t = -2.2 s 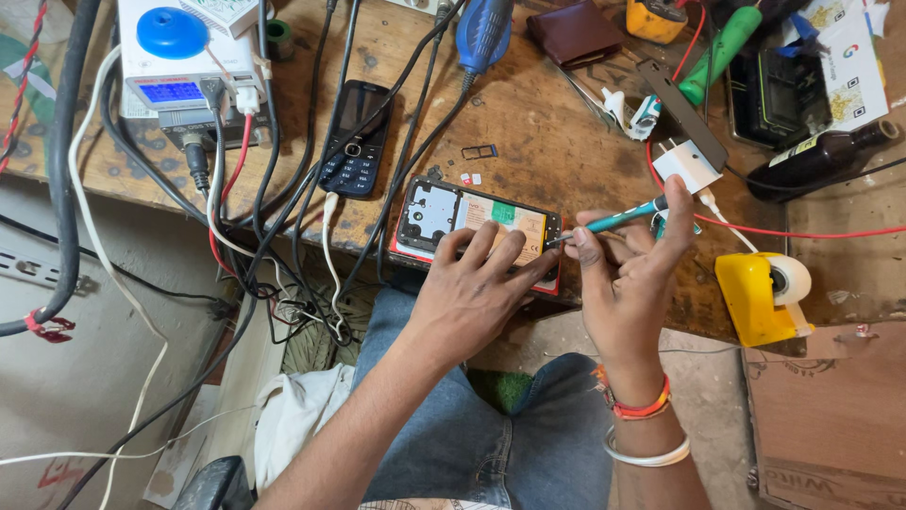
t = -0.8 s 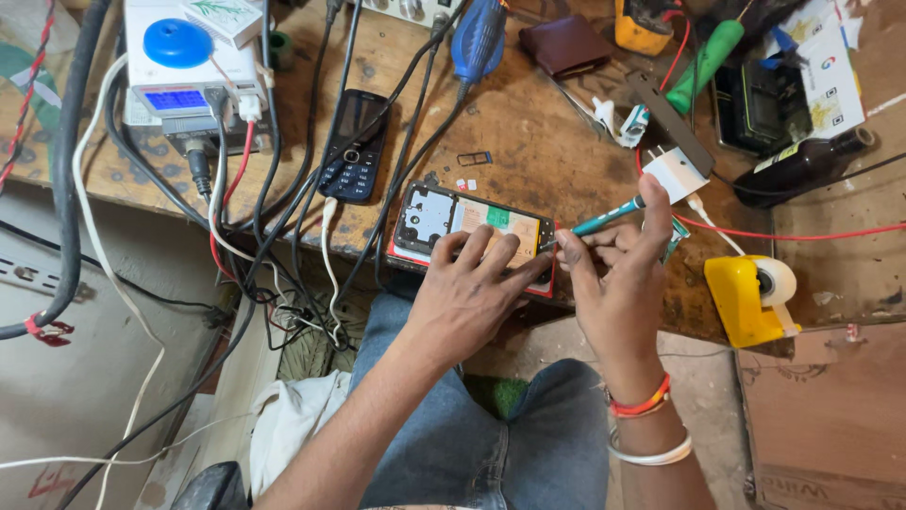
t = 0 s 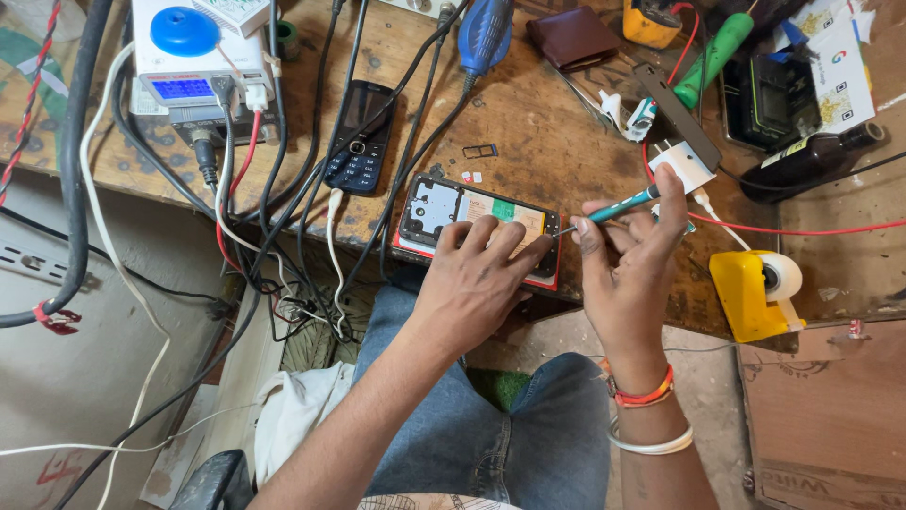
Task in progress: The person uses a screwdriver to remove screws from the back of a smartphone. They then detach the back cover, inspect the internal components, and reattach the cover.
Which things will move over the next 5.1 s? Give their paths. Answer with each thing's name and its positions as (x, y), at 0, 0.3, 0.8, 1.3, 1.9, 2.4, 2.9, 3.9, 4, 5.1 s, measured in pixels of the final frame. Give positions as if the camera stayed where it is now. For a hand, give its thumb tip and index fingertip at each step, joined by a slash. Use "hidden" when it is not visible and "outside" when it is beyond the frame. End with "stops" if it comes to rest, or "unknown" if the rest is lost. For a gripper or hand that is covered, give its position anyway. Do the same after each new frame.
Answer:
teal precision screwdriver: (609, 213) (605, 209) (599, 206) (596, 209) (606, 203) (594, 199) stops
right hand: (583, 224)/(665, 176) (580, 222)/(660, 171) (574, 219)/(650, 161) (579, 216)/(642, 157) (583, 212)/(667, 161) (575, 210)/(647, 144) (575, 214)/(643, 147) (580, 214)/(642, 142) (581, 214)/(642, 143) (572, 213)/(652, 150)

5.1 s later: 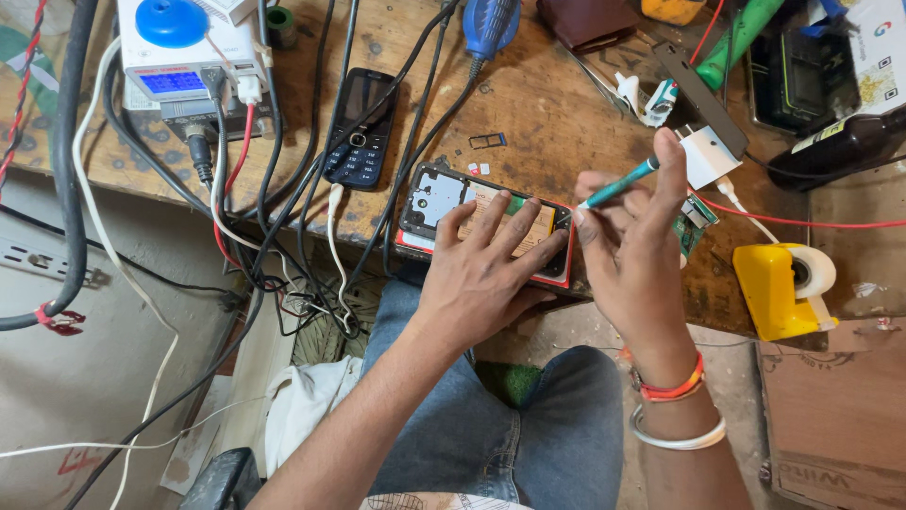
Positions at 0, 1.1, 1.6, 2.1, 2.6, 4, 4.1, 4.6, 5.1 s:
teal precision screwdriver: (612, 191) (609, 180) (603, 172) (495, 132) (484, 136) (474, 171) (464, 174) (472, 175) (464, 196)
left hand: (547, 296)/(563, 229) (544, 297)/(561, 232) (543, 298)/(559, 231) (530, 295)/(533, 245) (524, 281)/(533, 236) (521, 282)/(533, 231) (522, 280)/(531, 226) (519, 282)/(526, 229) (517, 284)/(524, 235)
right hand: (583, 208)/(670, 141) (591, 198)/(666, 127) (576, 186)/(657, 111) (476, 155)/(543, 71) (464, 155)/(523, 75) (457, 195)/(511, 102) (456, 202)/(498, 110) (452, 202)/(501, 110) (448, 220)/(490, 126)

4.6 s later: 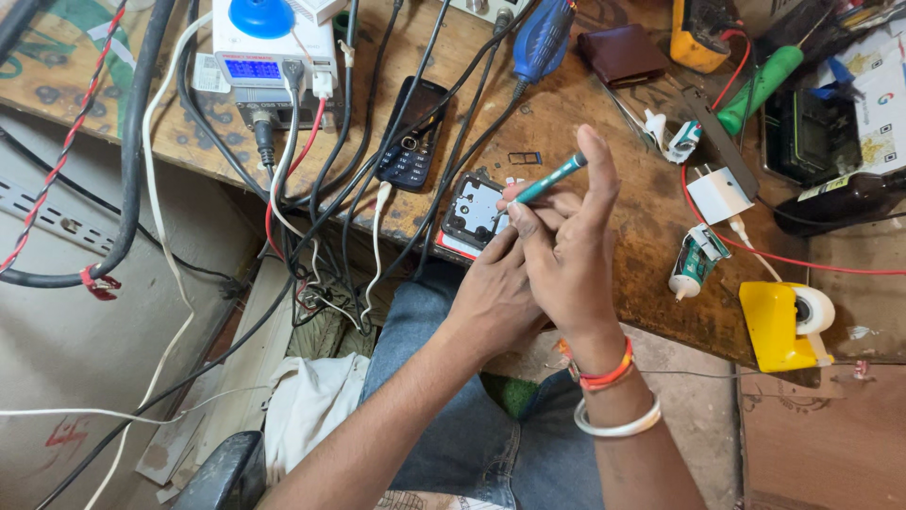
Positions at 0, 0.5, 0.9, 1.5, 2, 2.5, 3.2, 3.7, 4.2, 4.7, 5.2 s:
teal precision screwdriver: (541, 187) (531, 204) (521, 207) (505, 196) (495, 193) (499, 183) (482, 184) (468, 190) (503, 181) (493, 162) (474, 169)
left hand: (553, 294)/(568, 245) (551, 295)/(564, 251) (551, 287)/(565, 241) (553, 283)/(567, 238) (563, 277)/(566, 227) (565, 276)/(572, 239) (569, 271)/(584, 237) (565, 275)/(593, 243) (566, 280)/(571, 240) (563, 276)/(588, 246) (570, 273)/(586, 235)
right hand: (514, 209)/(582, 132) (509, 225)/(571, 145) (504, 232)/(556, 159) (483, 215)/(548, 139) (472, 217)/(526, 138) (470, 202)/(544, 127) (461, 210)/(510, 124) (460, 214)/(490, 135) (472, 197)/(545, 118) (469, 179)/(525, 110) (457, 188)/(485, 109)

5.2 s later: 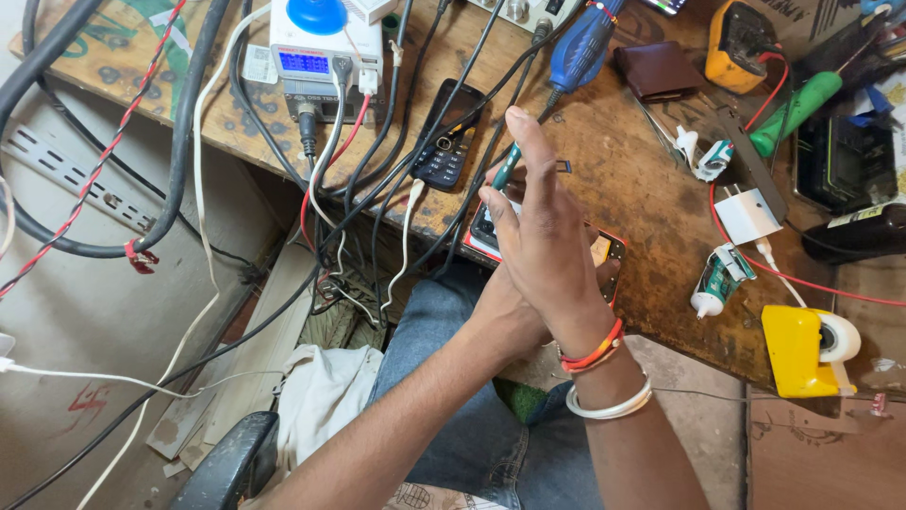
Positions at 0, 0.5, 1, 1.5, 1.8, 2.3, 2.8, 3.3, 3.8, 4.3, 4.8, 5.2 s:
teal precision screwdriver: (504, 173) (522, 164) (535, 165) (511, 163) (521, 164) (540, 173) (528, 168) (572, 138) (563, 141) (566, 143) (595, 144) (568, 145)
left hand: (591, 282)/(608, 245) (579, 287)/(601, 254) (576, 290)/(608, 257) (583, 287)/(603, 256) (576, 287)/(595, 247) (574, 292)/(597, 246) (575, 291)/(600, 248) (576, 307)/(602, 264) (585, 303)/(621, 263) (592, 309)/(623, 264) (578, 310)/(600, 272) (579, 303)/(608, 265)
right hand: (485, 192)/(521, 115) (496, 185)/(557, 111) (509, 178)/(574, 116) (492, 182)/(541, 107) (503, 184)/(564, 111) (517, 186)/(584, 123) (500, 180)/(561, 106) (544, 159)/(620, 93) (530, 167)/(593, 93) (536, 161)/(601, 95) (557, 162)/(633, 94) (531, 164)/(594, 104)

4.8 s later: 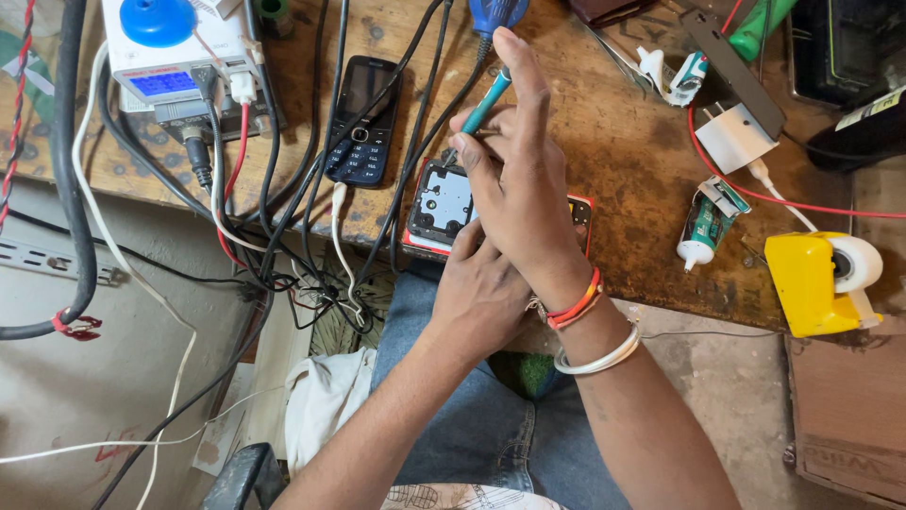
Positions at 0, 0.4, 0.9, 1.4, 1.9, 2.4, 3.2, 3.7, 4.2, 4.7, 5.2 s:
teal precision screwdriver: (480, 112) (451, 120) (517, 123) (485, 122) (527, 110) (603, 134) stops
black smartphone with exposed back: (500, 217) (494, 218) (491, 220) (493, 218) (495, 223) (494, 227) (557, 183) (446, 333) (413, 341) (411, 368) (417, 365)
left hand: (537, 285)/(553, 240) (537, 279)/(560, 231) (552, 288)/(551, 245) (546, 285)/(550, 242) (554, 300)/(557, 247) (541, 306)/(542, 254) (500, 290)/(450, 233) (437, 339)/(425, 278) (353, 342)/(371, 297) (360, 369)/(387, 333) (416, 384)/(417, 336)
right hand: (460, 135)/(509, 38) (434, 143)/(466, 62) (488, 143)/(564, 61) (470, 151)/(521, 66) (510, 131)/(589, 33) (557, 249)/(564, 194) (591, 245)/(606, 212) (509, 396)/(542, 332) (533, 447)/(551, 402) (515, 462)/(548, 416) (483, 448)/(510, 401)

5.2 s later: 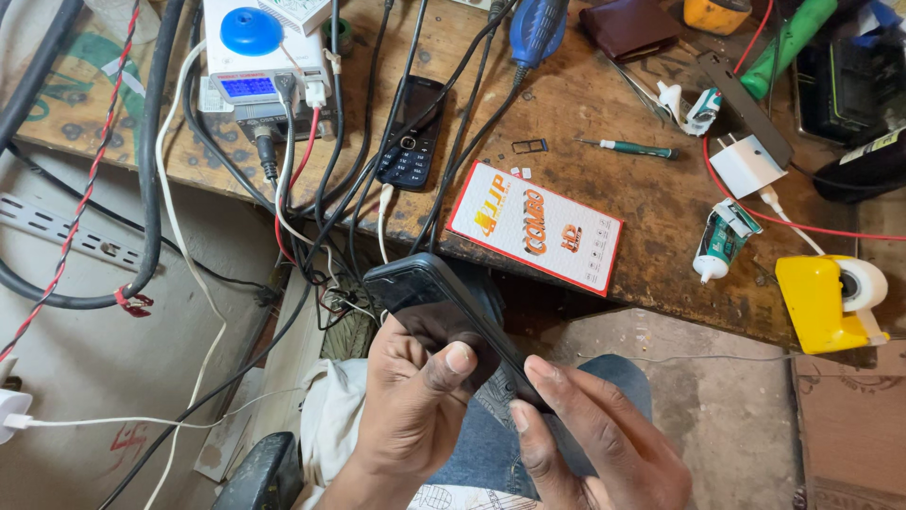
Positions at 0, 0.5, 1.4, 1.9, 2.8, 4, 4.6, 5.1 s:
black smartphone with exposed back: (460, 337) (472, 345) (483, 351) (481, 349) (488, 359) (453, 364) (461, 363) (452, 367)
left hand: (460, 352)/(458, 314) (477, 352)/(462, 292) (504, 352)/(496, 281) (500, 365)/(490, 285) (507, 380)/(496, 301) (498, 307)/(430, 275) (400, 241)/(443, 262) (472, 290)/(443, 262)
right hand: (516, 416)/(545, 370) (511, 422)/(544, 364) (491, 441)/(553, 370) (495, 435)/(560, 381) (501, 442)/(572, 392) (475, 445)/(519, 373) (482, 426)/(519, 343) (480, 435)/(512, 350)

